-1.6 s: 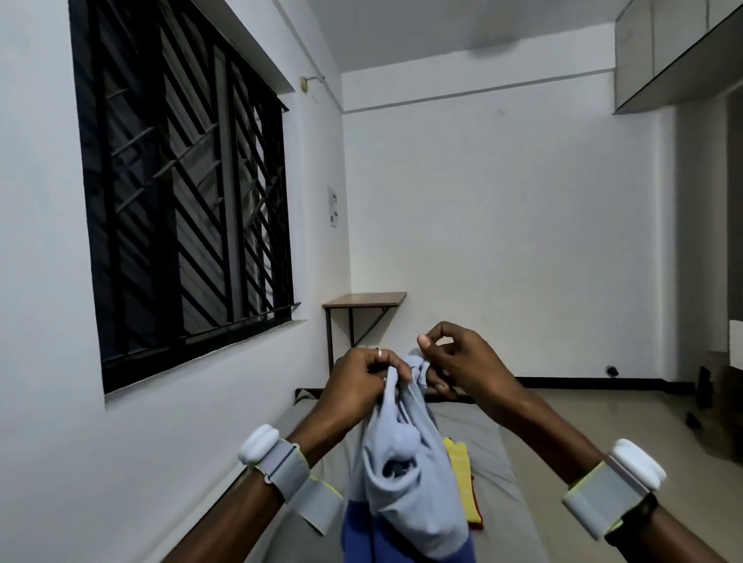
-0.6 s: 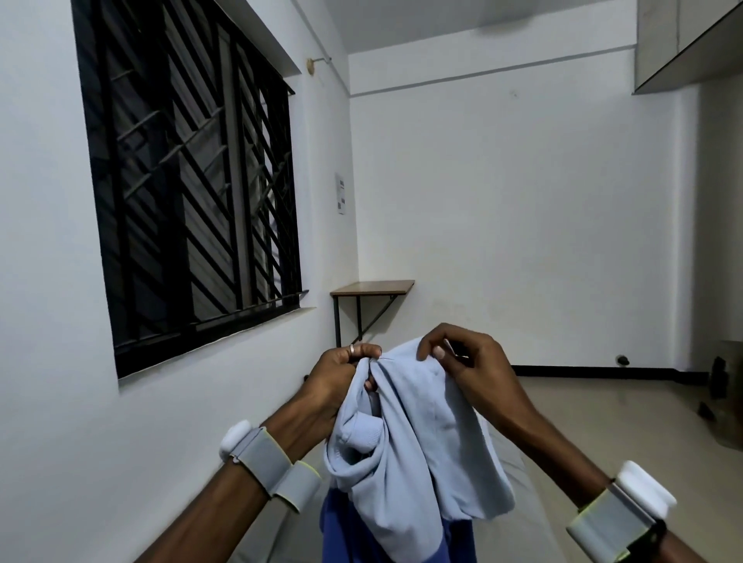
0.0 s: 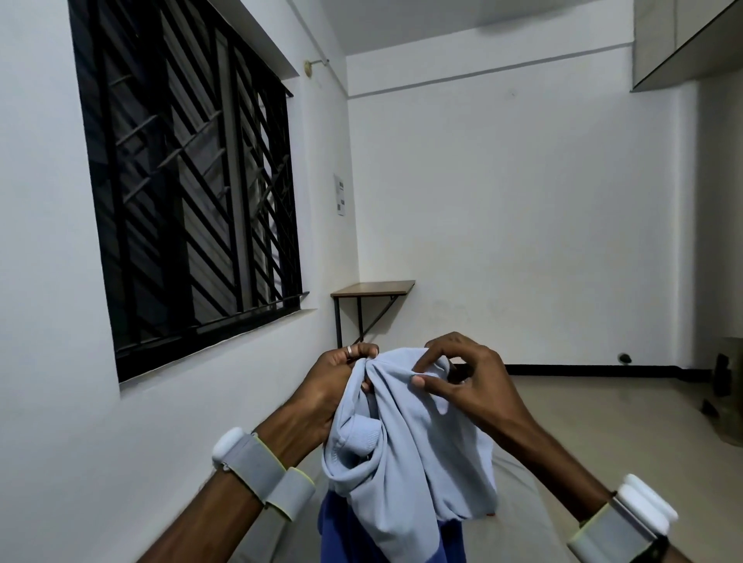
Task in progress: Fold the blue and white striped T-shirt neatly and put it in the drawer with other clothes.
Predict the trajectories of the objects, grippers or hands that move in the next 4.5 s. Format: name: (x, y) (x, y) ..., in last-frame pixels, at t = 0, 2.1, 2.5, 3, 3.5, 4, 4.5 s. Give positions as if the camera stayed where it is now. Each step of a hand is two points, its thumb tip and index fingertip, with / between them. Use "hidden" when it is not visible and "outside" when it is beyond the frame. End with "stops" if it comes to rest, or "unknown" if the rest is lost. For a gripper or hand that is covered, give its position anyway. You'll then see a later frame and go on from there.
blue and white striped T-shirt: (409, 476) outside outside outside outside outside outside
left hand: (373, 372)/(381, 360) (266, 475)/(281, 461) (315, 508)/(316, 516) (315, 521)/(310, 518) outside outside outside
right hand: (415, 381)/(421, 371) (561, 464)/(545, 447) (502, 515)/(498, 510) (501, 529)/(502, 519) outside outside outside

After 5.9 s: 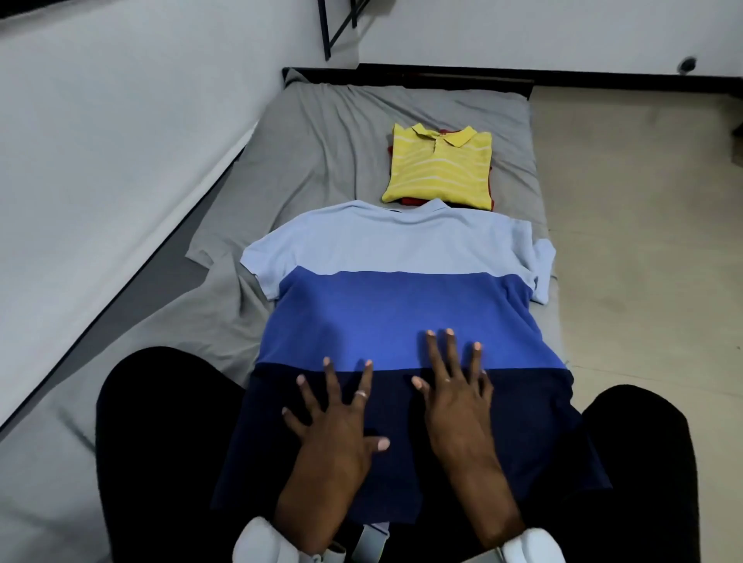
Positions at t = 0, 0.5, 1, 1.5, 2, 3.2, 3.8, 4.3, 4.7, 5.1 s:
blue and white striped T-shirt: (404, 337) (389, 326) (387, 322) (362, 307) (354, 312) (388, 307) (387, 299) (386, 305) (393, 315) (399, 322)
left hand: (384, 432)/(370, 359) (291, 291)/(297, 292) (246, 223)/(241, 221) (302, 242)/(302, 227) (294, 228)/(289, 212) (315, 224)/(314, 210) (322, 194)/(317, 180) (313, 298)/(304, 278) (407, 371)/(423, 347) (525, 284)/(547, 296)
right hand: (420, 372)/(437, 330) (421, 329)/(440, 301) (245, 373)/(227, 345) (326, 216)/(324, 197) (325, 204)/(325, 204) (506, 235)/(502, 221) (487, 208)/(496, 193) (513, 287)/(529, 269) (528, 412)/(547, 373) (564, 471)/(596, 438)

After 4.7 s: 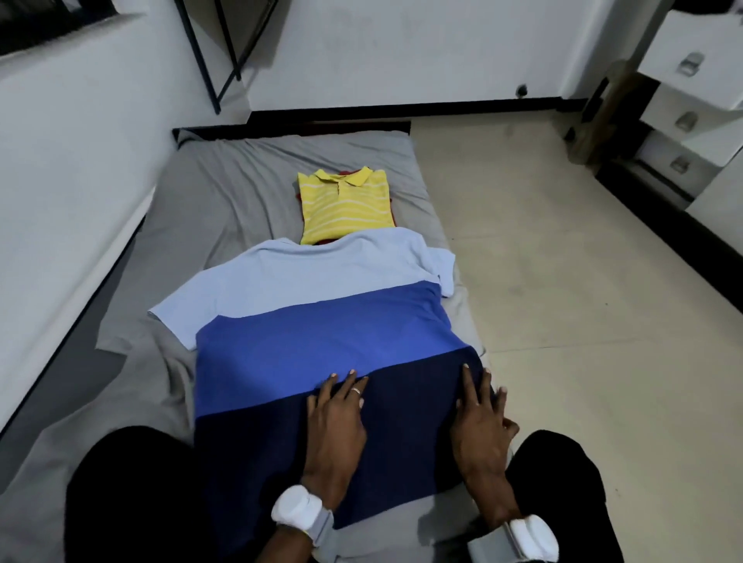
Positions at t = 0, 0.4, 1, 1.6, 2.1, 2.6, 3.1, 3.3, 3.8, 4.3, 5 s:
blue and white striped T-shirt: (331, 354) (338, 359) (356, 351) (328, 356) (316, 364) (307, 369) (306, 372) (304, 372) (304, 370) (297, 356) (277, 328)
left hand: (355, 402)/(364, 376) (435, 298)/(455, 304) (427, 236)/(432, 229) (359, 234)/(365, 239) (303, 276)/(305, 260) (333, 341)/(314, 315) (386, 482)/(380, 451) (387, 492)/(379, 459) (380, 448)/(376, 430) (298, 312)/(322, 300) (290, 281)/(286, 251)
right hand: (463, 407)/(469, 368) (499, 448)/(516, 412) (508, 442)/(511, 428) (461, 482)/(451, 441) (390, 486)/(375, 441) (452, 494)/(426, 460) (440, 470)/(451, 477) (444, 483)/(459, 487) (438, 452)/(426, 444) (362, 347)/(361, 324) (310, 288)/(301, 277)

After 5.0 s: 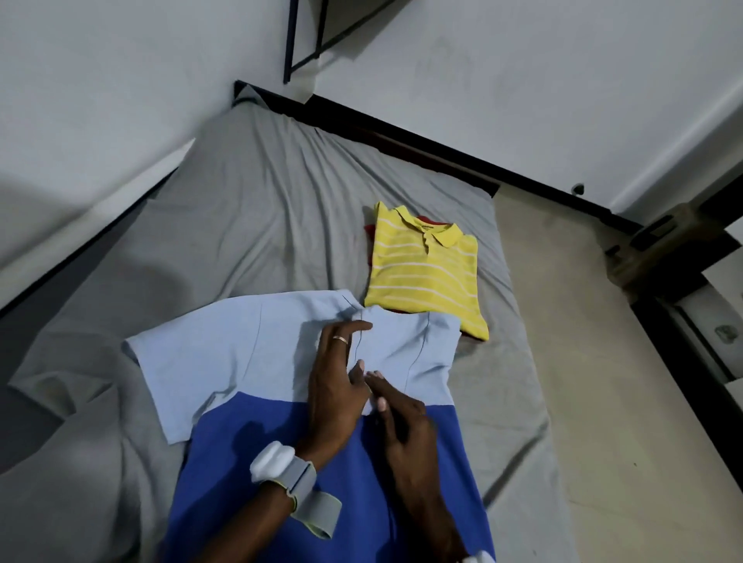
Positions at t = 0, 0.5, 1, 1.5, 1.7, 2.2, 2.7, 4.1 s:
blue and white striped T-shirt: (319, 447) (319, 453) (320, 457) (319, 457) (319, 466) (319, 463) (317, 453) (354, 555)
left hand: (354, 369)/(370, 329) (389, 360)/(351, 343) (375, 399)/(431, 356) (367, 417)/(414, 397) (354, 426)/(402, 421) (399, 420)/(410, 391) (383, 412)/(401, 368) (212, 523)/(232, 493)
right hand: (386, 397)/(376, 374) (404, 403)/(400, 369) (440, 400)/(434, 377) (453, 412)/(467, 393) (445, 435)/(457, 406) (456, 414)/(461, 386) (427, 354)/(436, 328) outside

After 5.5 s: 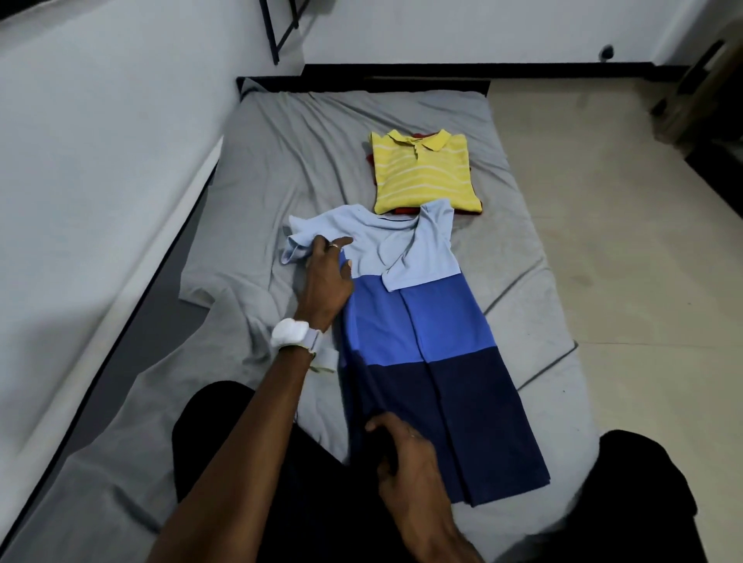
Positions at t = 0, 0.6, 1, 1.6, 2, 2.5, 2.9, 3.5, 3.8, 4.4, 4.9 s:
blue and white striped T-shirt: (418, 337) (429, 334) (425, 339) (427, 342) (420, 333) (418, 318) (402, 308) (404, 314) (405, 312) (404, 308) (404, 304)
left hand: (346, 264)/(350, 242) (391, 302)/(388, 276) (398, 424)/(385, 375) (415, 468)/(394, 412) (368, 332)/(370, 318) (342, 263)/(343, 256) (365, 232)/(368, 201) (385, 268)/(365, 226) (387, 268)/(359, 225) (347, 243)/(353, 216) (354, 250)/(349, 211)
right hand: (399, 468)/(365, 428) (436, 452)/(437, 405) (446, 448)/(446, 407) (429, 465)/(432, 430) (412, 397)/(411, 374) (388, 315)/(389, 282) (373, 242)/(376, 223) (401, 219)/(409, 218) (401, 210)/(412, 213) (380, 255)/(402, 213) (399, 269)/(397, 220)

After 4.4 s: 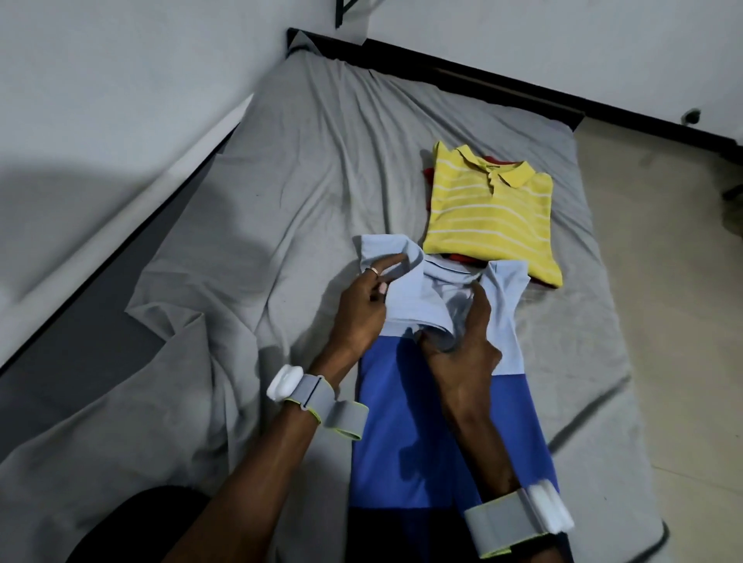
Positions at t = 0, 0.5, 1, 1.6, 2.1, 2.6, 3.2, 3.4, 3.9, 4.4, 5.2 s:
blue and white striped T-shirt: (443, 418) (447, 416) (449, 415) (460, 469) (472, 488) (485, 527) outside outside outside outside (454, 461)
left hand: (382, 292)/(401, 258) (389, 307)/(399, 253) (416, 300)/(432, 281) (399, 453)/(393, 391) outside outside outside outside outside outside/(435, 540) (395, 357)/(359, 321)
right hand: (427, 330)/(476, 280) (449, 356)/(466, 290) (429, 372)/(426, 333) (439, 481)/(450, 429) outside outside outside outside outside outside (520, 375)/(542, 356)

